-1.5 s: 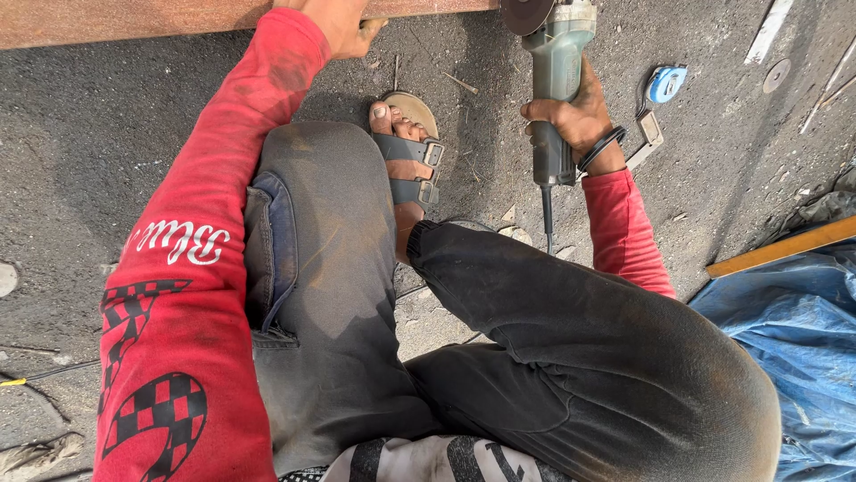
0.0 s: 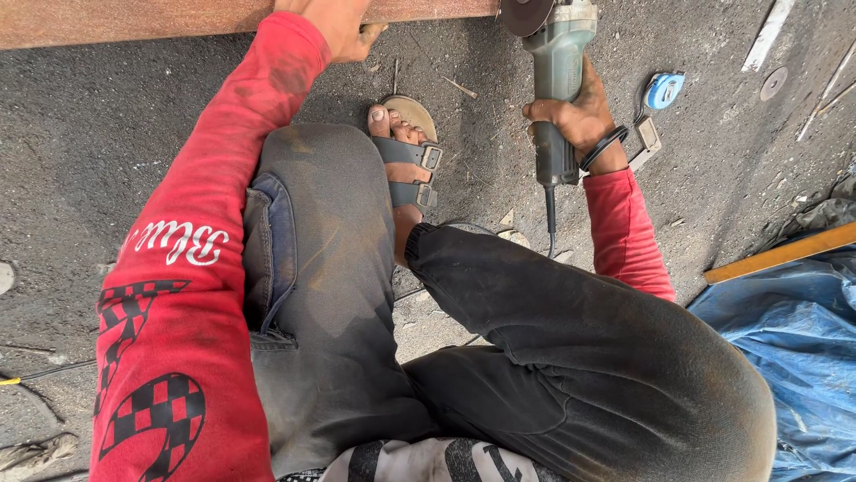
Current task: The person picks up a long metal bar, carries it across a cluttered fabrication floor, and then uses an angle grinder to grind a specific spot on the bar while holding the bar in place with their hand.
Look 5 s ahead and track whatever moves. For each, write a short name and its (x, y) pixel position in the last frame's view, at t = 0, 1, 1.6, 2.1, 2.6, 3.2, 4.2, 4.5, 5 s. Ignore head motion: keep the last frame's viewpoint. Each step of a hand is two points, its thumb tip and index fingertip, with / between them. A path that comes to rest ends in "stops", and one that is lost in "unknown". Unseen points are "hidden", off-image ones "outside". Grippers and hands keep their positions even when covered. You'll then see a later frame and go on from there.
long rusty orange metal bar: (227, 16) hidden (231, 27) (228, 38) (176, 29) (116, 20) (63, 61) hidden hidden
grey-green angle grinder: (556, 74) (572, 99) (562, 118) (562, 124) (559, 139) (546, 125) (541, 105) stops
right hand: (530, 110)/(560, 47) (541, 125)/(576, 76) (536, 139)/(570, 87) (535, 141)/(568, 93) (533, 155)/(571, 107) (514, 143)/(551, 99) (516, 129)/(550, 78) stops

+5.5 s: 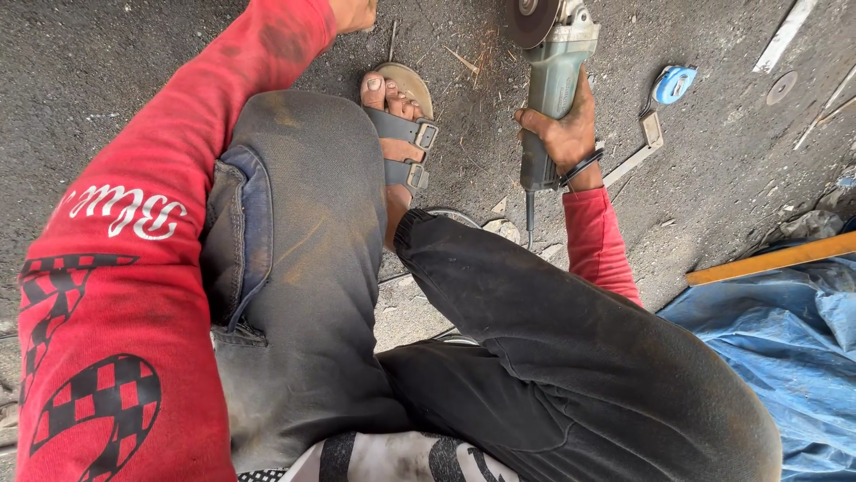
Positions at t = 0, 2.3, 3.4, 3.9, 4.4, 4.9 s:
grey-green angle grinder: (551, 88) (559, 76) (561, 73) (562, 71) (561, 66) (557, 59)
left hand: (381, 19)/(365, 20) outside (381, 2)/outside (384, 1)/(377, 0) outside outside
right hand: (520, 115)/(558, 59) (528, 108)/(556, 55) (531, 105)/(559, 49) (531, 103)/(563, 46) (529, 101)/(562, 45) (525, 100)/(568, 37)

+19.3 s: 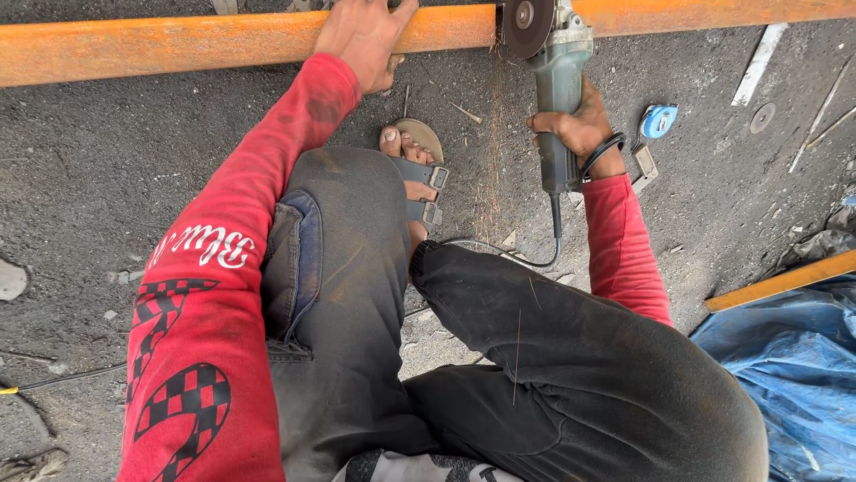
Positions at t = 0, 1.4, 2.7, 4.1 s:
long rusty orange metal bar: (437, 28) (438, 28) (440, 27) (443, 56)
grey-green angle grinder: (558, 83) (557, 82) (559, 82) (570, 137)
left hand: (392, 58)/(409, 3) (394, 57)/(411, 2) (395, 55)/outside (407, 88)/(424, 55)
right hand: (532, 121)/(552, 76) (534, 119)/(554, 76) (533, 119)/(553, 72) (539, 158)/(564, 125)

